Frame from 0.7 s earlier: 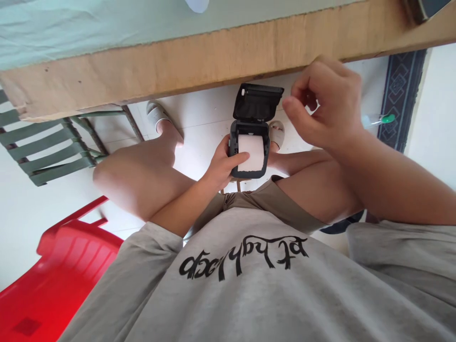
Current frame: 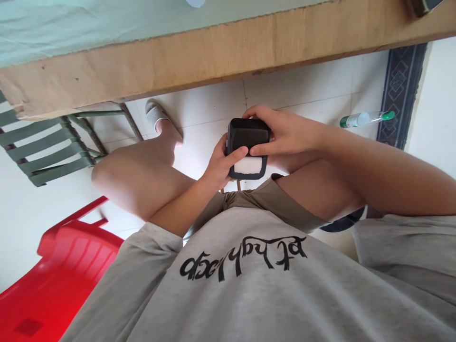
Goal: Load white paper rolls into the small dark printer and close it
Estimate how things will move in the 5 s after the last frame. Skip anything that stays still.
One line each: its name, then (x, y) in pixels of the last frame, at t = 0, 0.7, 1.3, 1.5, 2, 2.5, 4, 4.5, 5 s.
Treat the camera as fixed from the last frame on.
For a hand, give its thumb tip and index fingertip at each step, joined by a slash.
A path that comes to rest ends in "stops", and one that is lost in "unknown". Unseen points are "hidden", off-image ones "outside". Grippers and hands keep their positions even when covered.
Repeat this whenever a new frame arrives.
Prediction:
small dark portable printer: (248, 148) (246, 143) (245, 145) (245, 146) (245, 145) (243, 146) (233, 147) (234, 147) (236, 151)
white paper roll with wide core: (249, 165) (247, 159) (245, 162) (244, 163) (246, 144) (249, 151) hidden hidden hidden
white paper roll with narrow core: (195, 3) (195, 3) (195, 3) (195, 3) (195, 3) (195, 3) hidden hidden (353, 93)
left hand: (249, 144)/(242, 135) (221, 121)/(237, 132) (224, 123)/(233, 136) (224, 124)/(235, 136) (231, 129)/(233, 140) (233, 132)/(234, 141) (218, 134)/(226, 141) (218, 135)/(225, 142) (218, 135)/(229, 145)
right hand: (249, 149)/(241, 121) (246, 143)/(236, 113) (248, 158)/(232, 113) (249, 155)/(230, 117) (257, 115)/(252, 128) (258, 147)/(250, 135) unknown

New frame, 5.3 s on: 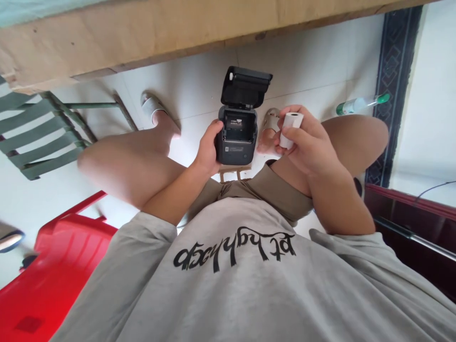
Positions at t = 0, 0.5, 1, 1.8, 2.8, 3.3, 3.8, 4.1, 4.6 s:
small dark portable printer: (239, 130) (233, 121) (248, 132) (233, 122) (247, 129) (244, 131) (243, 127) stops
white paper roll with narrow core: (290, 130) (280, 109) (277, 123) (246, 127) (249, 160) (246, 157) (248, 151) stops
left hand: (220, 111)/(229, 126) (225, 112)/(222, 117) (243, 115)/(236, 115) (221, 110)/(225, 113) (249, 134)/(241, 117) (236, 107)/(239, 116) (222, 101)/(236, 114) (220, 100)/(235, 114) (218, 100)/(235, 112)
right hand: (279, 128)/(282, 117) (276, 118)/(271, 98) (271, 125)/(269, 90) (245, 125)/(241, 122) (266, 115)/(261, 97) (245, 135)/(249, 103) (245, 138)/(249, 98) (245, 143)/(248, 99) (244, 142)/(247, 96)

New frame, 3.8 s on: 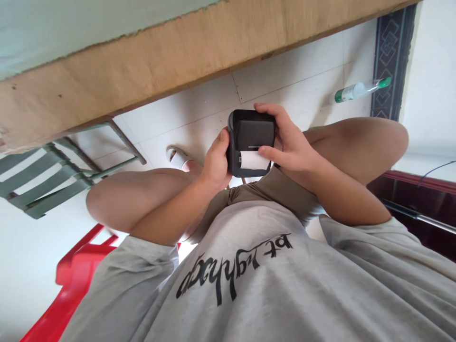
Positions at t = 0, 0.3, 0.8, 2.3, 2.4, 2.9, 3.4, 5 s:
white paper roll with narrow core: (254, 160) (252, 161) (251, 160) (254, 151) (254, 151) (265, 143) hidden outside
left hand: (226, 118)/(241, 128) (224, 118)/(240, 128) (222, 118)/(240, 126) (243, 132)/(242, 136) (242, 133)/(241, 137) (241, 127)/(239, 135) (238, 125)/(236, 135) (243, 127)/(243, 136)
right hand: (257, 156)/(254, 110) (256, 160)/(252, 111) (256, 161)/(251, 108) (255, 140)/(251, 136) (255, 143)/(251, 137) (269, 149)/(265, 127) unknown

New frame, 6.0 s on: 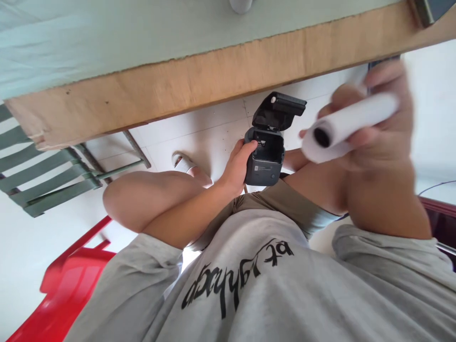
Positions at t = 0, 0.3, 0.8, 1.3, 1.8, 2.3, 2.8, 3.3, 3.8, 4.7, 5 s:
small dark portable printer: (266, 153) (262, 149) (264, 149) (263, 151) (265, 152) (264, 150) (271, 152) (275, 153) (274, 151) (269, 153) (268, 152)
white paper roll with wide core: hidden (295, 133) (296, 133) (280, 143) (270, 146) (269, 151) (275, 156) (278, 158) (278, 167) (268, 171) (267, 171)
left hand: (257, 137)/(255, 145) (253, 136)/(252, 144) (254, 134)/(255, 142) (256, 134)/(254, 143) (258, 136)/(254, 145) (265, 143)/(258, 144) (278, 165)/(262, 139) (283, 174)/(260, 126) (283, 170)/(259, 125) (271, 143)/(257, 130) (267, 139)/(257, 128)

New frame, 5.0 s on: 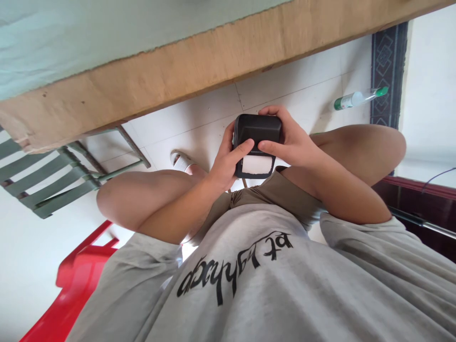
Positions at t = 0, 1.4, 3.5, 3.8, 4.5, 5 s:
white paper roll with wide core: (256, 164) (263, 149) hidden hidden hidden hidden
white paper roll with narrow core: hidden hidden hidden hidden (265, 141) (273, 135)
left hand: (253, 131)/(245, 121) (245, 131)/(250, 140) unknown
right hand: (256, 148)/(255, 116) (288, 112)/(283, 113) unknown

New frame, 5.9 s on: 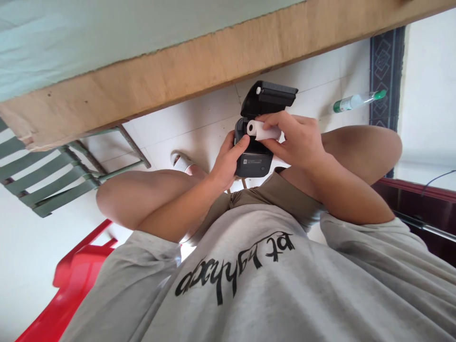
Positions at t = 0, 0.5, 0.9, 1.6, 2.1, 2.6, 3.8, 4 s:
white paper roll with narrow core: (263, 130) (256, 136) (253, 143) (265, 162) (258, 166) (258, 164) stops
left hand: (250, 129)/(247, 135) (247, 128)/(245, 136) (256, 141)/(244, 136) (268, 165)/(247, 126) (261, 139)/(250, 133) (260, 139)/(249, 132) (232, 123)/(248, 132) (233, 123)/(247, 134)
right hand: (262, 136)/(260, 127) (257, 137)/(259, 140) (252, 164)/(258, 161) (302, 108)/(289, 103) (257, 149)/(254, 118) (258, 150)/(255, 116) (256, 146)/(255, 118) (256, 144)/(255, 116)

